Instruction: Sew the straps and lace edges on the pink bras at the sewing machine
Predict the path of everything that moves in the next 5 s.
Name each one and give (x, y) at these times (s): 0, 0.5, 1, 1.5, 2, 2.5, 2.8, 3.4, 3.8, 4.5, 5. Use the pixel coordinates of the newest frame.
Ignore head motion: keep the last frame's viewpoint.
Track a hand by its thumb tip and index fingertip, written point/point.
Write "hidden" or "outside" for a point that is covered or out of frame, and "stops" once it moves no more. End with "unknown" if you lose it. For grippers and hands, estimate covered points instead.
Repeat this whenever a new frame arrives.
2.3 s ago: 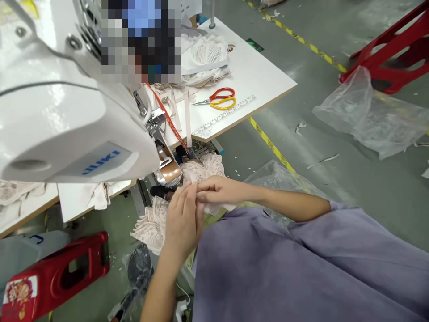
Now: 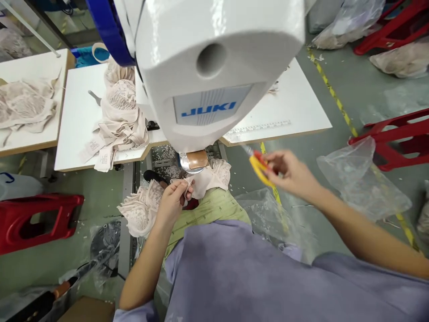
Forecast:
red and yellow scissors: (259, 165) (218, 196) (226, 202) (215, 197) (223, 197) (233, 191) (252, 122) (265, 96) stops
pink lace bra: (205, 181) (206, 178) (207, 179) (206, 178) (206, 177) (205, 178) (208, 178) (216, 181) (211, 187) (192, 170) (193, 169)
left hand: (189, 182)/(190, 189) (192, 184)/(196, 191) (188, 183)/(189, 191) (188, 184)/(190, 191) (191, 184)/(190, 195) (190, 184)/(191, 192) (191, 181)/(194, 189) (207, 199)/(203, 182) (241, 240)/(196, 195) (202, 184)/(203, 161) (200, 184)/(200, 158)
right hand: (261, 170)/(259, 158) (221, 203)/(216, 190) (231, 212)/(222, 193) (216, 205)/(210, 190) (222, 201)/(215, 192) (233, 194)/(226, 185) (253, 140)/(254, 127) (222, 167)/(223, 174) (222, 175)/(209, 174) (205, 151)/(204, 145) (200, 137)/(200, 137)

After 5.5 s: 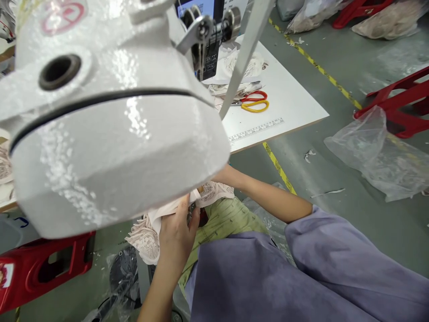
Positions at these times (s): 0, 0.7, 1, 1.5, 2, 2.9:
pink lace bra: (193, 198) (195, 196) (195, 194) (195, 192) (197, 192) (234, 202)
left hand: (195, 208)/(187, 185) (196, 209)/(187, 186) (192, 209)/(182, 187) (193, 207)/(185, 186) (200, 205)/(193, 182) (225, 240)/(218, 216)
right hand: (185, 163)/(185, 164) (186, 161)/(186, 163) (188, 158)/(189, 156) (198, 161)/(197, 161) (202, 166)/(199, 166) (229, 211)/(238, 218)

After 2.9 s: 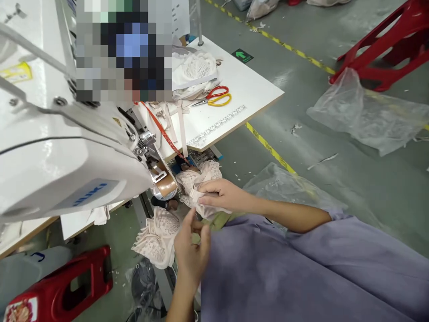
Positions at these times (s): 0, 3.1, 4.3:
pink lace bra: hidden (182, 216) (215, 201)
left hand: (204, 227)/(194, 208) (166, 220)/(165, 217) (206, 202)/(216, 203)
right hand: (197, 201)/(209, 205) (194, 259)/(197, 234) (172, 111)/(180, 109)

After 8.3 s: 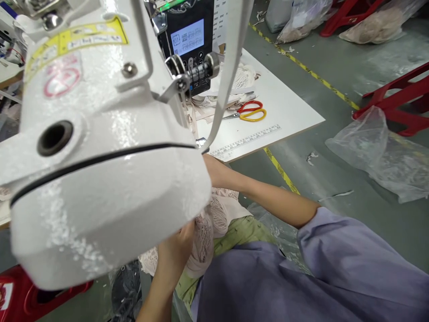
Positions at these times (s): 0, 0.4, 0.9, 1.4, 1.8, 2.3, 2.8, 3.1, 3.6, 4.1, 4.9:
pink lace bra: (210, 222) (211, 218) (207, 214) (205, 215) (204, 212) (212, 207) (214, 206) (215, 204) (214, 203) (201, 209) (204, 214)
left hand: (191, 211)/(194, 196) (191, 207)/(195, 196) (186, 212)/(189, 202) (178, 215)/(178, 204) (179, 213)/(181, 203) (212, 213)/(196, 197) (208, 214)/(199, 195) (207, 212)/(199, 193) (208, 211)/(198, 193) (170, 209)/(172, 217) (176, 211)/(173, 212)
right hand: (184, 174)/(194, 173) (185, 174)/(191, 172) (184, 174)/(184, 171) (182, 173)/(183, 171) (185, 173)/(186, 171) (187, 175)/(186, 172) (187, 172)/(189, 169) (187, 170)/(185, 168) (187, 170)/(185, 168) (182, 171)/(180, 168) (188, 171)/(189, 169)

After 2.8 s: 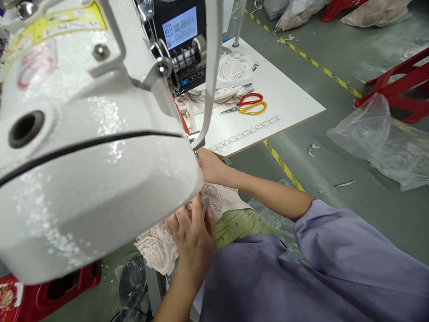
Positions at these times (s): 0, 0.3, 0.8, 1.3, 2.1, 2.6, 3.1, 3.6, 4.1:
pink lace bra: (213, 200) (214, 198) (213, 197) (201, 204) (204, 209) (226, 227) (230, 206) (229, 205) (222, 215)
pink bra strap: hidden hidden hidden hidden (186, 181) (197, 191) (238, 162) (248, 165) (221, 228)
left hand: (208, 208)/(198, 190) (206, 206)/(198, 188) (207, 206)/(197, 188) (170, 205)/(173, 213) (176, 207)/(173, 208) (209, 219)/(211, 213) (202, 229)/(197, 233) (181, 213)/(180, 207) (215, 236)/(218, 226)
right hand: (186, 168)/(187, 165) (185, 166)/(183, 164) (185, 166)/(183, 164) (180, 167)/(178, 164) (186, 167)/(187, 165) (193, 172)/(198, 171) (250, 150)/(257, 154) (257, 164)/(257, 165) (219, 237)/(219, 230)

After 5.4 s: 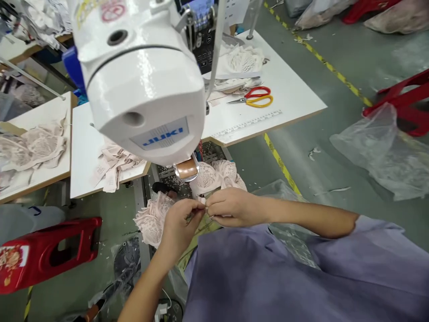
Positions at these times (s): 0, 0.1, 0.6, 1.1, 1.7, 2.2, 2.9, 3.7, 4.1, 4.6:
pink lace bra: (211, 185) (214, 184) (217, 187) (218, 192) (220, 191) (219, 190) (206, 186) (207, 181) (210, 178) (209, 176)
pink bra strap: (203, 202) (207, 203) (205, 200) (208, 190) (216, 190) (213, 190) (190, 166) hidden hidden hidden
left hand: (202, 209)/(205, 210) (202, 207)/(204, 210) (202, 196)/(205, 197) (199, 195)/(202, 194) (205, 199)/(209, 197) (204, 194)/(204, 197) (178, 185)/(188, 171) (182, 180)/(189, 169) stops
right hand: (214, 215)/(214, 221) (212, 213)/(214, 219) (211, 203)/(208, 209) (211, 188)/(210, 193) (215, 193)/(212, 198) (212, 194)/(208, 196) (195, 166)/(205, 170) (201, 170)/(193, 156) (196, 155)/(188, 156) (195, 156)/(185, 156)

